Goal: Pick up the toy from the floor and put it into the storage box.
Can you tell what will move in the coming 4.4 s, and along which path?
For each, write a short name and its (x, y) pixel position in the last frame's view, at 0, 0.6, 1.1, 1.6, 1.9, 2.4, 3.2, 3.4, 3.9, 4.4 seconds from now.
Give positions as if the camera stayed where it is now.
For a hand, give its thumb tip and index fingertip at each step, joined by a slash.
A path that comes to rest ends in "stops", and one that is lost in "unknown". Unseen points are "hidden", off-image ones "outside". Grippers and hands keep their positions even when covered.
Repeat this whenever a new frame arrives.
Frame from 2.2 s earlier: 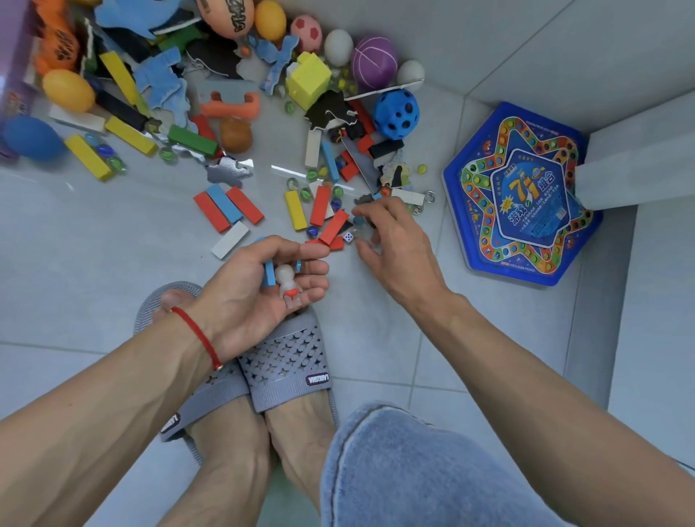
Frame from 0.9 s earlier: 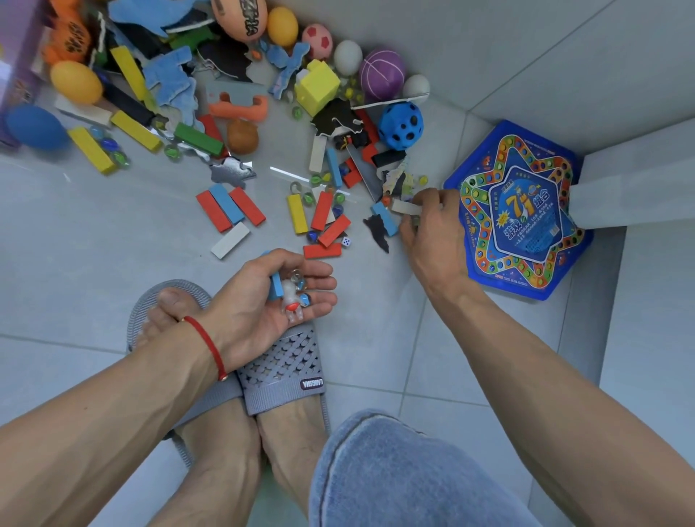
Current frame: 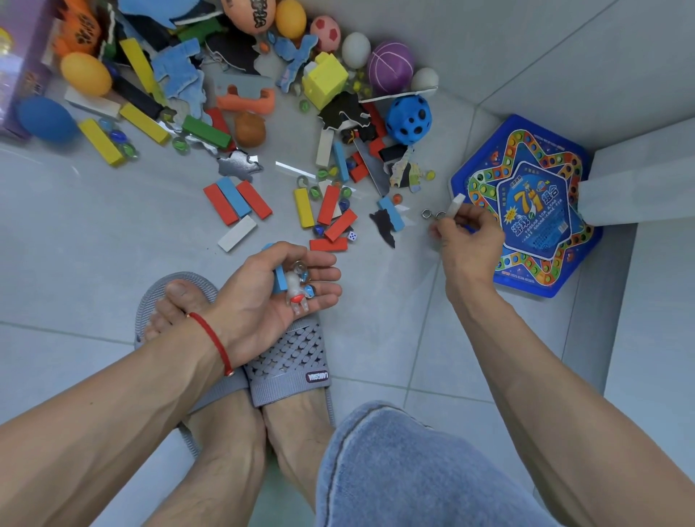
handful of blue block and small figurine: (294, 285) (297, 286) (179, 317) hidden hidden hidden hidden hidden hidden hidden
white wooden block: (455, 206) (445, 230) (434, 256) hidden hidden hidden hidden hidden hidden hidden
metal ring puzzle: (432, 215) (430, 215) (425, 228) hidden hidden hidden hidden hidden hidden hidden
cartoon figure cutout: (404, 171) (404, 171) (404, 171) (404, 171) (404, 171) (404, 171) (404, 171) (407, 157) (409, 157) (304, 215)
left hand: (306, 251)/(335, 264) (313, 251)/(338, 260) (200, 261)/(233, 262) unknown
right hand: (439, 221)/(451, 211) (450, 202)/(456, 206) (419, 226)/(418, 232) unknown

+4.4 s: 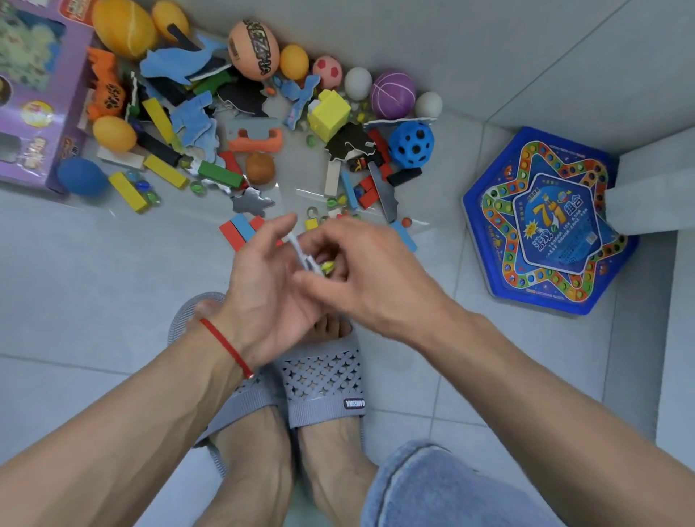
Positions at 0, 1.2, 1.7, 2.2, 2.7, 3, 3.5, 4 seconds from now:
cartoon figure cutout: (303, 255) outside hidden hidden hidden hidden hidden hidden
light blue wooden block: (404, 236) (293, 291) hidden hidden hidden hidden hidden hidden
blue ball with holes: (410, 143) (410, 143) (410, 143) (410, 143) (411, 148) (309, 222) (265, 247) (245, 253)
left hand: (310, 220)/(353, 239) outside unknown
right hand: (297, 275)/(304, 257) (258, 265)/(247, 272) unknown

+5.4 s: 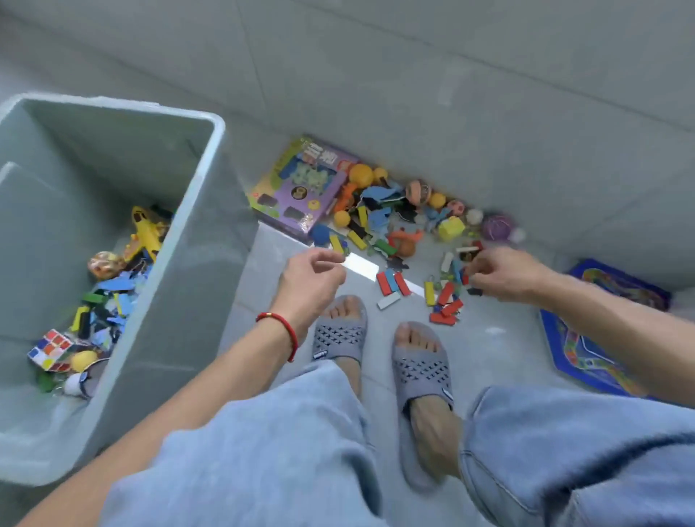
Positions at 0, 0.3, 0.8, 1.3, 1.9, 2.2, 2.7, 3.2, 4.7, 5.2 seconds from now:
red wooden block: (442, 319) (442, 319) (442, 319) (446, 322) (452, 326) (470, 315) (412, 314) (409, 315) (472, 228) (111, 285)
red wooden block: (452, 308) (452, 308) (451, 317) (453, 319) (459, 326) (477, 320) (425, 313) (425, 314) (476, 259) (151, 256)
small white die: (457, 312) (457, 312) (460, 326) (464, 327) (468, 333) (470, 336) (426, 325) (422, 327) hidden (125, 296)
long dark gray cutout: (483, 283) (483, 283) (483, 283) (483, 283) (483, 283) (483, 283) (483, 283) (478, 286) outside (377, 173)
left hand: (337, 273)/(347, 258) (383, 298)/(389, 286) (410, 316)/(419, 305) (417, 320)/(426, 311) (438, 309)/(436, 301) (438, 307)/(436, 302) (423, 298)/(442, 303) (421, 300)/(439, 307) (512, 239)/(493, 255) (152, 227)/(164, 249)
right hand: (475, 278)/(473, 282) (461, 330)/(462, 308) (446, 325)/(451, 311) (449, 328)/(455, 310) (455, 330)/(462, 323) (470, 326)/(467, 326) (439, 295)/(439, 292) (486, 293)/(482, 280) outside (355, 152)/(337, 187)

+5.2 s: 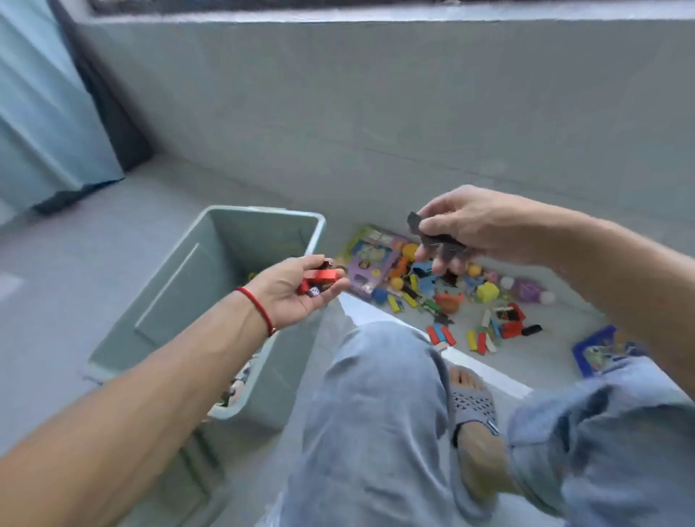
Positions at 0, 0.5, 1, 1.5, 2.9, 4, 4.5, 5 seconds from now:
dark blue marble: outside outside outside outside outside (483, 334) (488, 346) hidden
black wooden block: (531, 329) (531, 329) (531, 329) (531, 329) (531, 329) (531, 329) (529, 343) (459, 359)
left hand: (327, 262)/(334, 270) (186, 279)/(183, 277) (615, 222)/(617, 226) outside outside (486, 334)/(496, 343) (486, 339)/(498, 354) (467, 355)/(479, 363)
right hand: (426, 228)/(418, 241) (274, 260)/(278, 267) (628, 239)/(606, 240) outside outside (552, 340)/(550, 322) (530, 352)/(532, 345) (496, 352)/(504, 342)

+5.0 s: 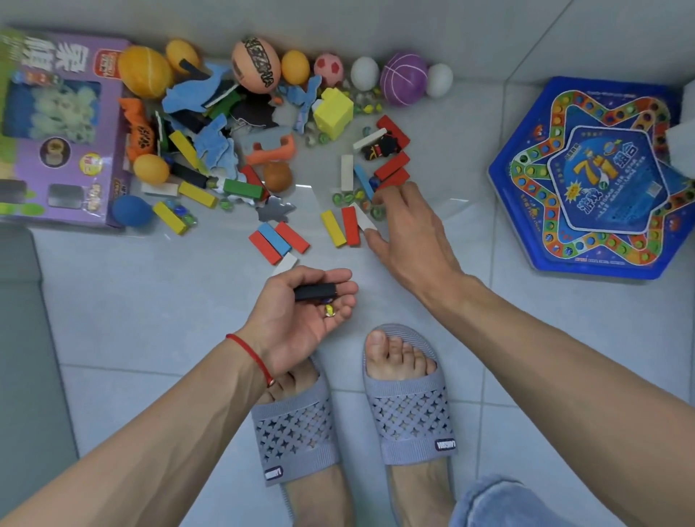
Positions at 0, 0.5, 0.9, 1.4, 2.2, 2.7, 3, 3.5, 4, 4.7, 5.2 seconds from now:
black wooden block: (315, 291) (311, 295) (297, 306) (194, 363) hidden hidden hidden hidden hidden hidden hidden
white wooden block: (366, 221) (379, 237) (306, 296) (207, 346) hidden hidden hidden hidden hidden hidden hidden
red wooden block: (351, 226) (351, 226) (347, 259) (346, 275) hidden hidden hidden hidden hidden hidden hidden
yellow wooden block: (333, 229) (333, 229) (333, 229) (333, 229) (333, 229) (333, 229) (328, 216) (304, 247) (312, 259) (326, 281) hidden
white wooden block: (286, 264) (286, 264) (286, 264) (286, 264) (286, 264) (286, 264) (294, 262) (257, 242) (267, 273) (261, 295) outside
light blue wooden block: (274, 239) (274, 239) (274, 239) (274, 239) (274, 239) (274, 239) (274, 239) (273, 247) (261, 269) outside outside
red wooden block: (265, 248) (265, 248) (265, 248) (265, 248) (265, 248) (265, 248) (265, 248) hidden hidden hidden outside
red wooden block: (292, 237) (292, 237) (292, 237) (292, 237) (292, 237) (292, 237) (292, 237) (294, 245) (304, 257) (321, 281) hidden
gray fish cutout: (276, 210) (276, 210) (276, 210) (276, 210) (276, 210) (276, 210) (276, 210) (276, 210) (267, 209) (309, 282) hidden
left hand: (324, 278)/(350, 280) (317, 279)/(344, 282) (305, 278)/(319, 290) (201, 330)/(217, 341) unknown
right hand: (373, 233)/(380, 209) (386, 256)/(391, 246) (345, 263)/(355, 248) (352, 281)/(349, 265) unknown

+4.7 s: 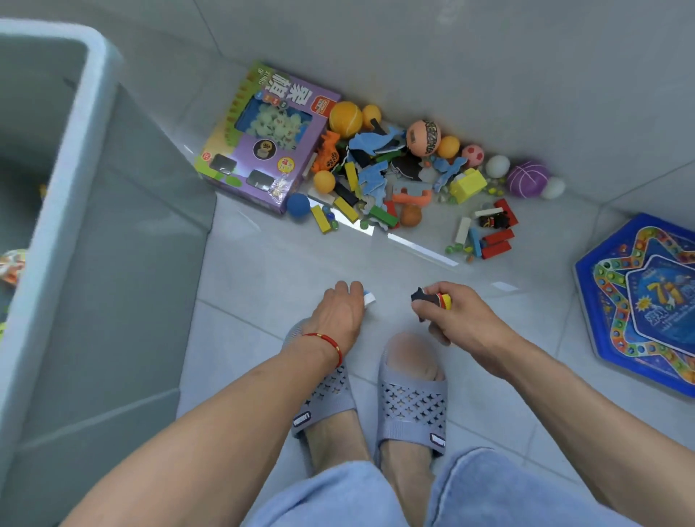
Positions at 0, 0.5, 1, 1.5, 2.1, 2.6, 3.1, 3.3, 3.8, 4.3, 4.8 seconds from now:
yellow wooden block: (445, 301) (77, 293) hidden hidden hidden hidden hidden hidden hidden hidden hidden
white wooden block: (368, 299) outside hidden hidden hidden hidden hidden hidden hidden hidden hidden
light blue wooden block: (236, 289) outside hidden hidden hidden hidden hidden hidden hidden hidden hidden
gray fish cutout: (426, 299) (39, 303) hidden hidden hidden hidden hidden hidden hidden hidden hidden
plain blue ball: (298, 204) (298, 204) (298, 204) (298, 204) (314, 226) (330, 247) (351, 288) (345, 289) outside outside hidden
brown ball: (409, 215) (409, 215) (409, 215) (409, 215) hidden hidden hidden (430, 261) outside hidden hidden
orange plastic handle piece: (410, 199) (410, 199) (410, 199) (410, 199) (410, 199) (402, 198) (418, 205) (412, 242) outside hidden hidden
left hand: (350, 300)/(354, 295) outside outside (304, 253)/(304, 231) (284, 224)/(295, 213) (330, 240)/(337, 235) (364, 296)/(365, 289) (350, 268)/(358, 269) outside outside (347, 234)/(350, 205)
right hand: (413, 303)/(417, 301) outside (242, 92)/(264, 149) (497, 281)/(492, 278) (415, 231)/(408, 216) (407, 196)/(413, 189) (415, 207)/(430, 207) (402, 234)/(402, 253) outside (352, 244)/(367, 251) (391, 319)/(387, 302)

